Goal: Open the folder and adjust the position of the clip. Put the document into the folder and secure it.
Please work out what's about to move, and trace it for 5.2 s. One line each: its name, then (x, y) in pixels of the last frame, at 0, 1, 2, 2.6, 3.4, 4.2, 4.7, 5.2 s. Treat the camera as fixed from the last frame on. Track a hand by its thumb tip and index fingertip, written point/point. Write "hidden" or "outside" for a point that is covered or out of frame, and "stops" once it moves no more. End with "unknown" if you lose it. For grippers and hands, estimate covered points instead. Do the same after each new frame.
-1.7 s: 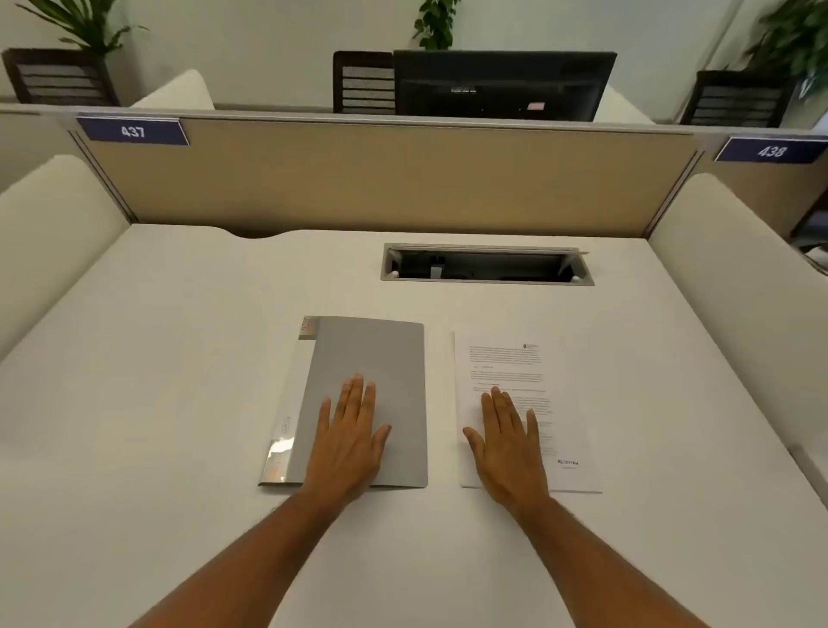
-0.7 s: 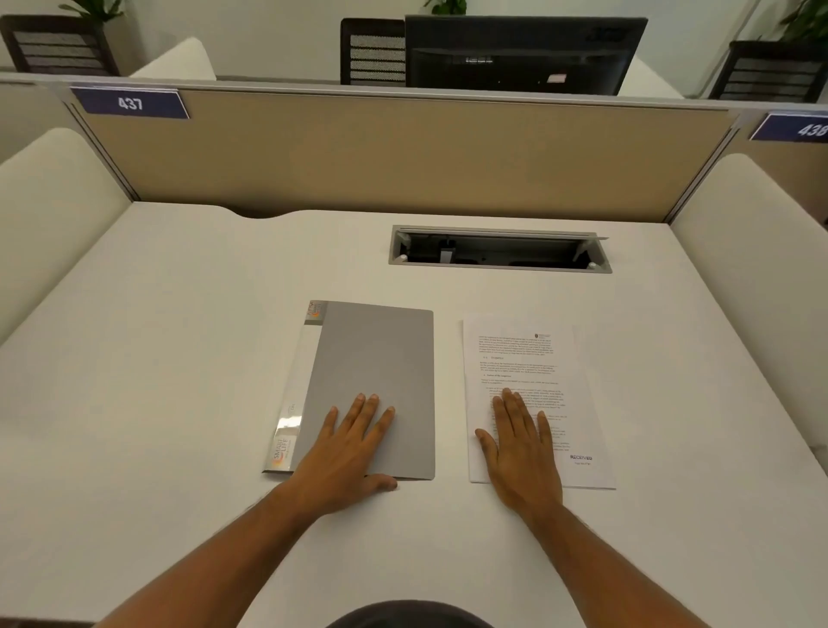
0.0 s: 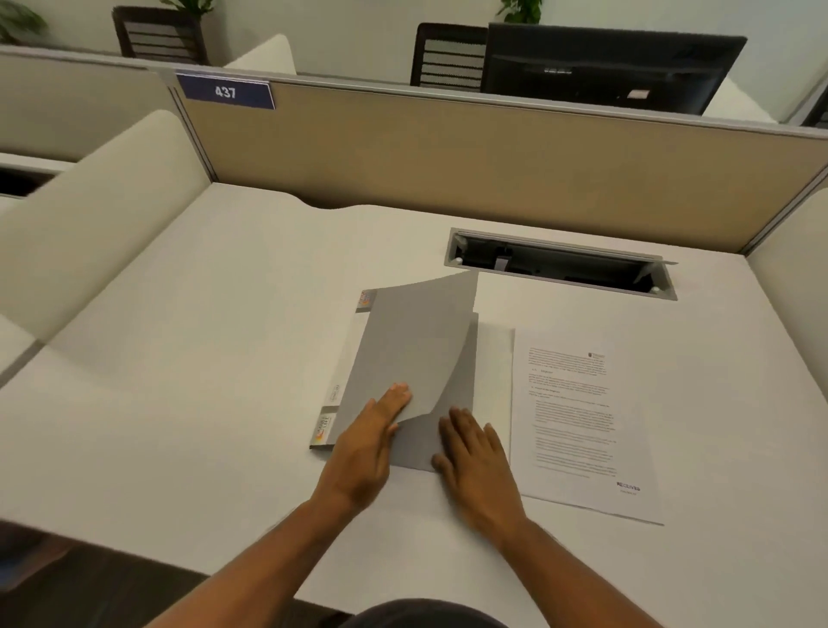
gray plastic folder with metal clip: (401, 366) (336, 370) (330, 363) stops
left hand: (394, 421)/(401, 386) (228, 383)/(178, 350) (335, 379)/(341, 375) (339, 378)/(338, 366) (344, 322)/(356, 318) (438, 363)/(448, 359) (537, 465)/(528, 405) (537, 463)/(529, 403)
right hand: (440, 451)/(446, 412) (443, 455)/(447, 416) (444, 443)/(450, 420) (446, 441)/(450, 415) (447, 442)/(450, 414) (455, 432)/(455, 407) (602, 438)/(654, 455) (617, 420)/(662, 452)

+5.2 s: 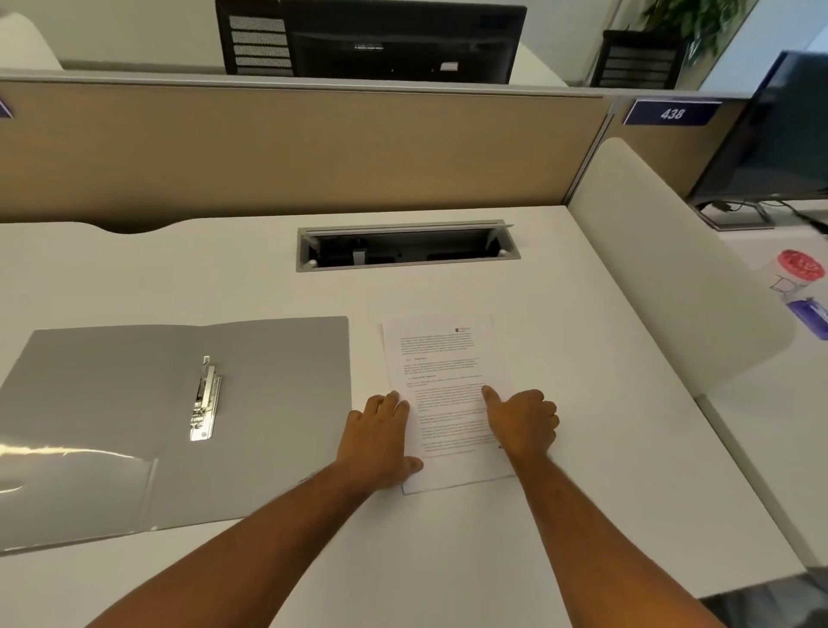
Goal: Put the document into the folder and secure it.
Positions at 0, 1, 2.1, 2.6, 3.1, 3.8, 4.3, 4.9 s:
white printed document: (448, 399) (454, 398) (304, 406) (276, 415) (266, 412) stops
left hand: (423, 457)/(406, 398) (422, 458)/(405, 399) (231, 433)/(239, 431) (200, 454)/(199, 455) (195, 456)/(191, 458) (195, 522)/(187, 484) (194, 526)/(196, 493) (193, 526)/(196, 500)
right hand: (486, 389)/(529, 405) (503, 400)/(510, 406) (366, 412)/(363, 411) (337, 420)/(333, 416) (328, 415)/(325, 413) (331, 484)/(342, 443) (347, 515)/(345, 483) (346, 502)/(337, 490)

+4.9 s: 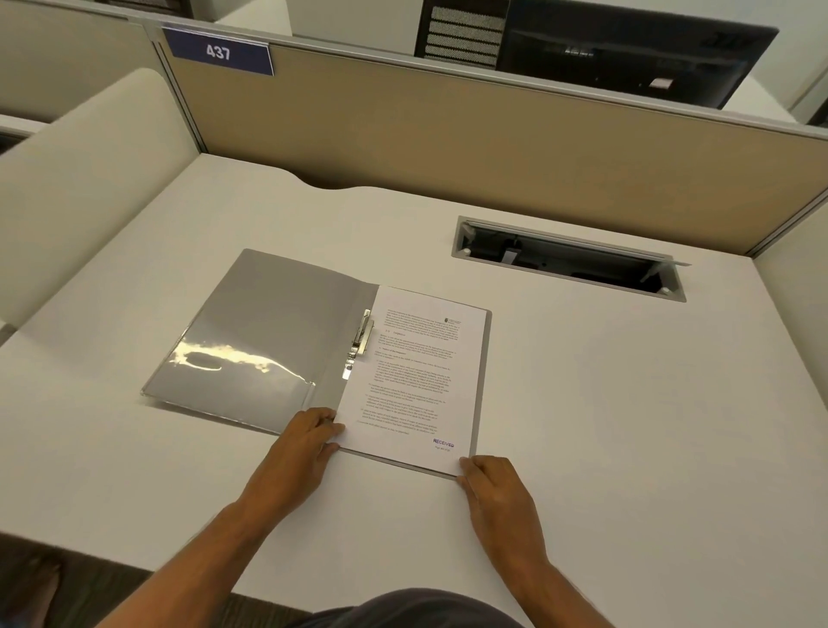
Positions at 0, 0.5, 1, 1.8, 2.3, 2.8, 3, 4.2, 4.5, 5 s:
left hand: (333, 451)/(338, 430) (348, 362)/(347, 350) (387, 296)/(385, 280) (382, 291)/(383, 290) (372, 290)/(372, 294) (358, 313)/(357, 327) (364, 313)/(363, 332) (342, 366)/(341, 362) stops
right hand: (468, 482)/(459, 469) (486, 408)/(483, 390) (482, 322)/(494, 300) (476, 321)/(489, 296) (496, 335)/(500, 317) (490, 385)/(496, 368) (487, 389)/(495, 369) (483, 385)/(489, 372) stops

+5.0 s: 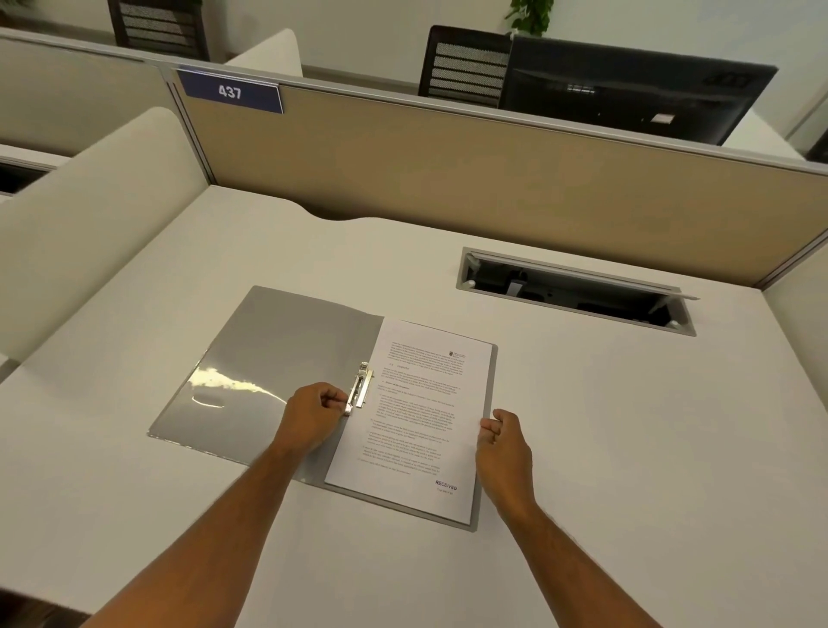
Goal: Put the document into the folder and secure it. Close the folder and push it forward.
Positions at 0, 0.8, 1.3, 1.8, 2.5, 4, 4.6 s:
gray plastic folder with metal clip: (336, 391) (336, 391) (329, 398) (338, 405) (400, 394) (383, 314) (389, 285)
left hand: (339, 403)/(345, 401) (222, 388)/(196, 387) (208, 375)/(177, 373) (195, 345)/(190, 341) (380, 373)/(366, 389) (329, 327)/(329, 325) (337, 290)/(325, 298)
right hand: (487, 426)/(492, 414) (459, 458)/(476, 421) (458, 457)/(473, 420) (460, 456)/(471, 424) (504, 411)/(479, 423) (430, 354)/(439, 336) (420, 317)/(435, 313)

